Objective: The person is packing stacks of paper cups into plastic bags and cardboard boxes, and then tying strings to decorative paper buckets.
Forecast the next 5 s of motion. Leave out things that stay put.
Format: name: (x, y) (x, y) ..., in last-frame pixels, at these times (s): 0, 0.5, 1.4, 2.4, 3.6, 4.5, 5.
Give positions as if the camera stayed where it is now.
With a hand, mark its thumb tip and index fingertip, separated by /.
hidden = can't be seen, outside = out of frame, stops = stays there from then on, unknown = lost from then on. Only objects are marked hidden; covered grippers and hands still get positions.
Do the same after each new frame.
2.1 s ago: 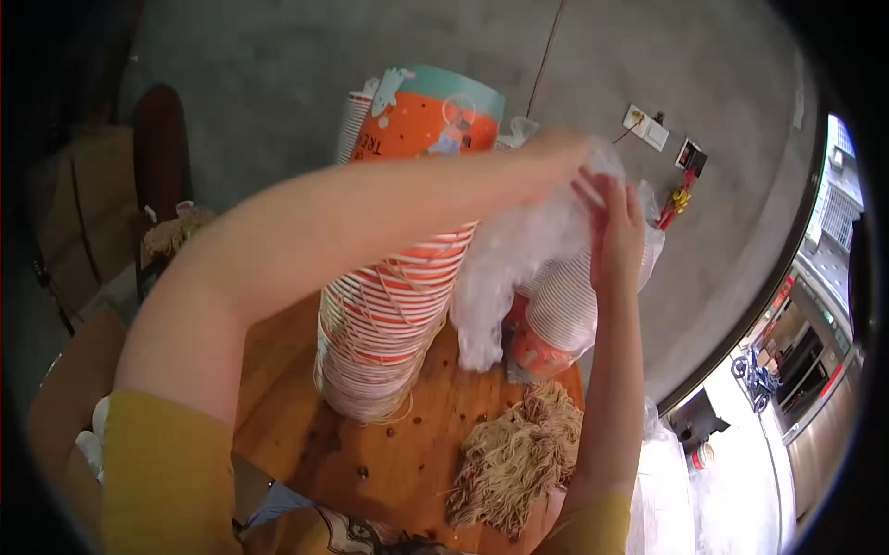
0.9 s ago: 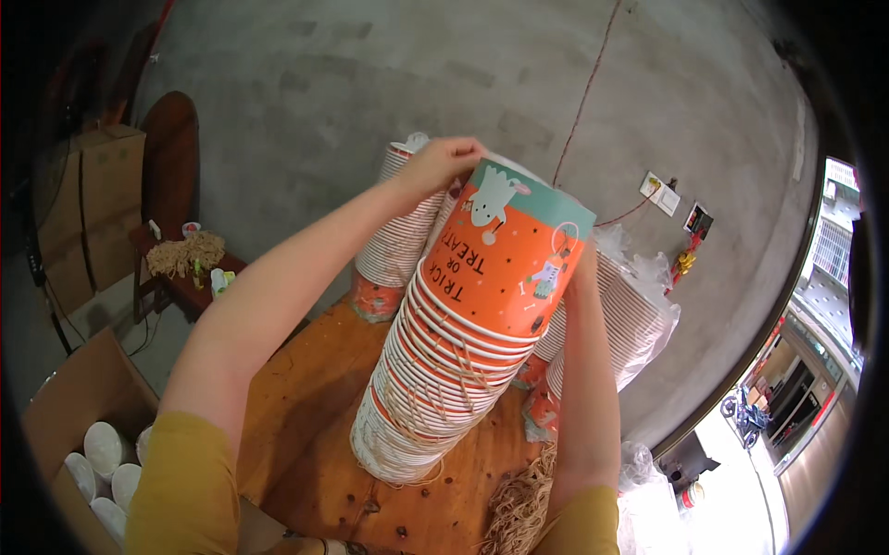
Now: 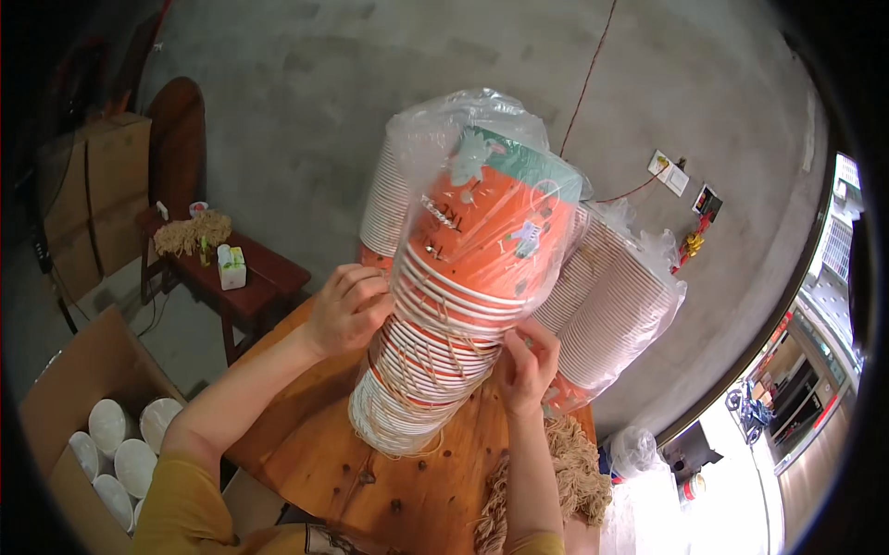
stack of orange Halloween paper buckets: (456, 305) (456, 305) (456, 305) (456, 305) (445, 351) (416, 453) (425, 419)
clear plastic bag: (479, 201) (470, 212) (462, 262) (460, 272) (451, 346) (417, 458) (425, 438)
left hand: (387, 311)/(392, 302) (386, 235)/(402, 226) (371, 311)/(383, 305) (363, 300)/(357, 254) (423, 330)/(401, 297) (331, 497)/(338, 453) (351, 484)/(349, 446)
right hand: (501, 345)/(508, 331) (542, 278)/(518, 266) (500, 333)/(490, 341) (531, 344)/(530, 318) (500, 389)/(462, 374) (438, 541)/(458, 502) (434, 505)/(464, 470)

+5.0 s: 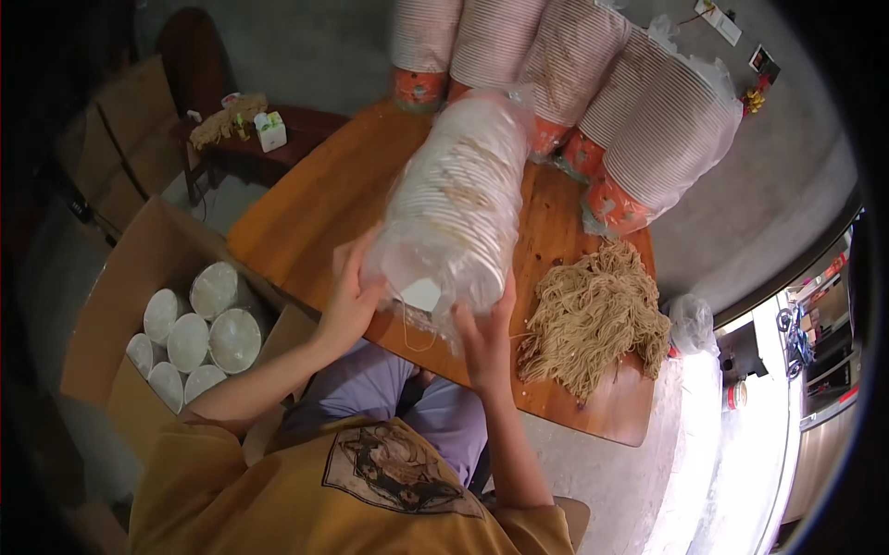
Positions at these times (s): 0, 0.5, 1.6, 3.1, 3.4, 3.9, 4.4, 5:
stack of orange Halloween paper buckets: (458, 201) (426, 199) (419, 219) (419, 219) (419, 219) (411, 215) (431, 199) (462, 211)
clear plastic bag: (456, 215) (417, 263) (392, 323) (407, 287) (393, 292) (401, 268) (421, 231) (454, 214)
left hand: (377, 283)/(375, 237) (310, 387)/(330, 348) (290, 403)/(296, 367) (338, 463)/(349, 441) (294, 445)/(307, 435) (377, 322)/(430, 352) (399, 335)/(414, 353) (447, 86)/(440, 80)
right hand: (468, 305)/(504, 264) (456, 440)/(460, 403) (437, 484)/(435, 444) (425, 389)/(415, 370) (336, 381)/(327, 370) (363, 415)/(351, 416) (508, 275)/(507, 255) (511, 88)/(533, 86)

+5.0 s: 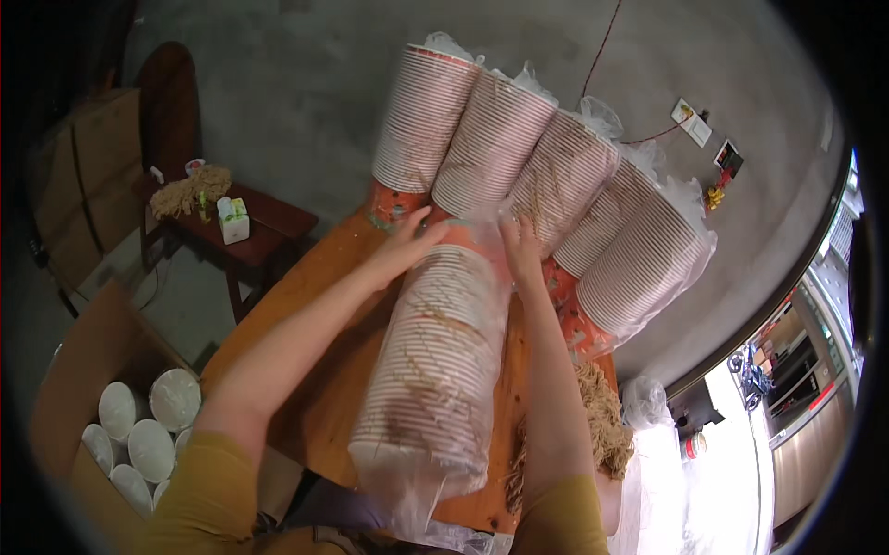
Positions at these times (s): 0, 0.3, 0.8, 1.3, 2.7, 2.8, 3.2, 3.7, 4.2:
stack of orange Halloween paper buckets: (442, 347) (431, 364) (431, 371) (438, 396) (415, 400) (417, 400) (396, 400) (428, 400) (409, 398)
clear plastic bag: (439, 358) (432, 372) (429, 397) (432, 414) (413, 411) (415, 410) (393, 406) (424, 408) (404, 402)
left hand: (446, 230)/(432, 212) (463, 257)/(451, 233) (373, 415)/(361, 378) (371, 512)/(375, 474) (396, 530)/(397, 511) (396, 541)/(399, 523) (372, 497)/(388, 507) (405, 509)/(398, 510) (384, 506)/(388, 519)
right hand: (501, 225)/(518, 216) (471, 251)/(478, 245) (483, 387)/(483, 359) (424, 523)/(455, 485) (459, 503)/(453, 511) (459, 503)/(454, 510) (468, 505)/(468, 508) (450, 526)/(428, 528) (455, 545)/(448, 537)

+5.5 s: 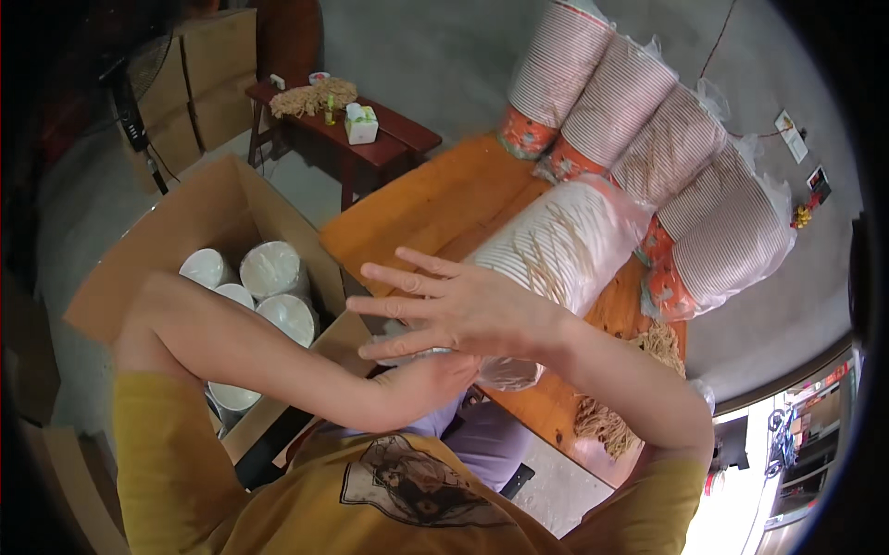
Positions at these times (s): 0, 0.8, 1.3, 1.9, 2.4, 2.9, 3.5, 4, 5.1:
stack of orange Halloween paper buckets: (549, 250) (548, 242) (528, 260) (531, 262) (528, 266) (531, 279) (532, 267) (548, 272) (548, 277)
clear plastic bag: (549, 253) (546, 245) (521, 271) (525, 276) (522, 279) (525, 289) (527, 278) (543, 282) (545, 285)
left hand: (440, 375)/(467, 358) (429, 387)/(460, 372) (428, 356)/(431, 356) (440, 386)/(443, 372) (428, 365)/(450, 355) (429, 392)/(445, 380) (461, 394)/(458, 386) (482, 350)/(488, 381) (496, 381)/(519, 383)
right hand: (439, 339)/(378, 347) (469, 362)/(455, 346) (526, 376)/(519, 347) (531, 359)/(512, 349) (546, 361)/(530, 363) (503, 399)/(480, 411) (530, 385)/(510, 395) (535, 398)/(513, 399) (490, 408)/(508, 399)

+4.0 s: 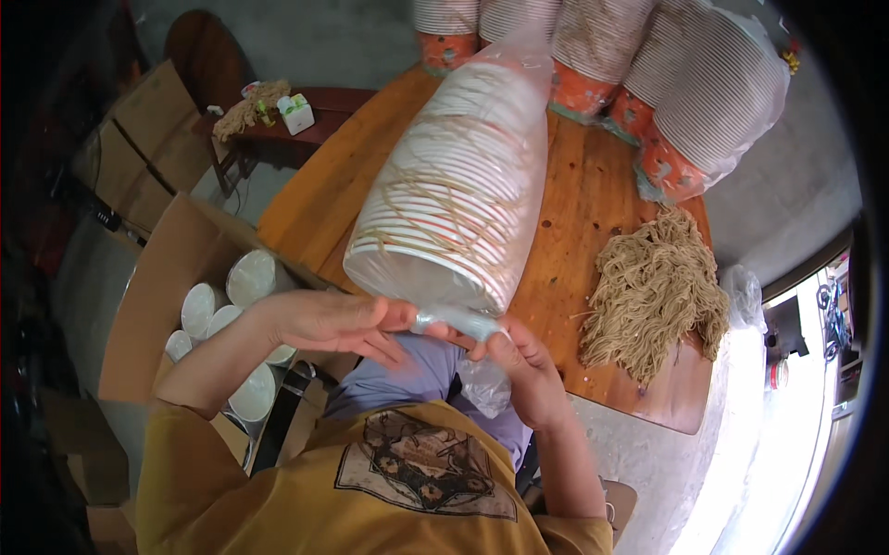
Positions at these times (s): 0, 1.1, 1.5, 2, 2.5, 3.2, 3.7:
stack of orange Halloween paper buckets: (458, 180) (464, 186) (463, 189) (450, 192) (444, 193) (147, 175) (249, 41)
clear plastic bag: (456, 194) (464, 197) (463, 198) (450, 201) (445, 203) (147, 175) (249, 28)
left hand: (384, 301)/(435, 331) (393, 336)/(475, 324) (420, 392)/(462, 334) (427, 377)/(427, 337) (433, 362)/(421, 366) (154, 255)/(195, 281) (139, 4)/(132, 30)
right hand: (493, 340)/(470, 346) (450, 362)/(465, 347) (460, 350)/(474, 341) (455, 344)/(460, 347) (452, 332)/(455, 338) (341, 200)/(350, 98) unknown

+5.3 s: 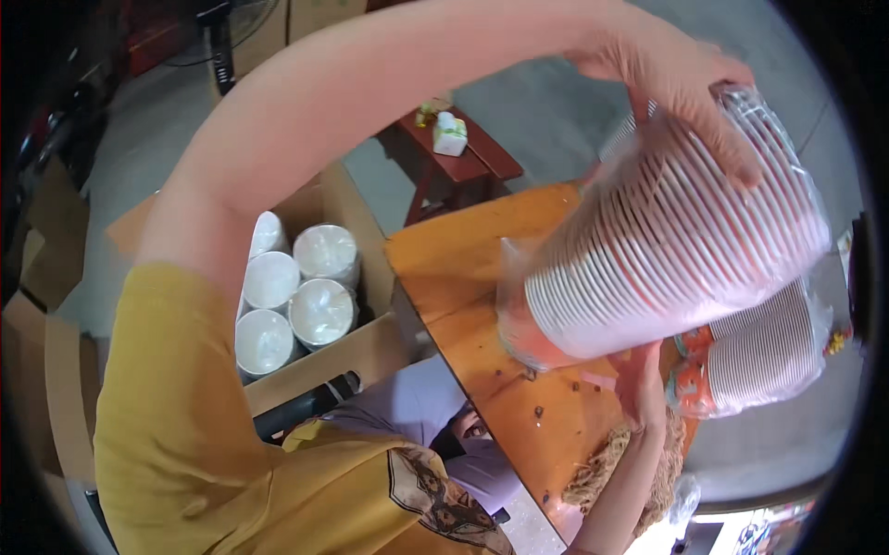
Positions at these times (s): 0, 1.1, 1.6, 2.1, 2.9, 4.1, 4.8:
stack of orange Halloween paper buckets: (667, 243) (458, 150) (171, 197) (219, 219) (260, 146) (278, 171) (294, 187)
clear plastic bag: (667, 243) (458, 150) (171, 197) (219, 219) (257, 141) (277, 166) (293, 182)
left hand: (777, 127)/(739, 125) (289, 107)/(316, 36) (33, 226)/(41, 187) (130, 176)/(137, 166) (243, 142)/(223, 135) (268, 166)/(257, 157) (285, 190)/(273, 178)
right hand: (661, 334)/(636, 309) (567, 312)/(549, 302) (344, 293)/(337, 282) (327, 303)/(322, 305) (379, 386)/(369, 372) stops

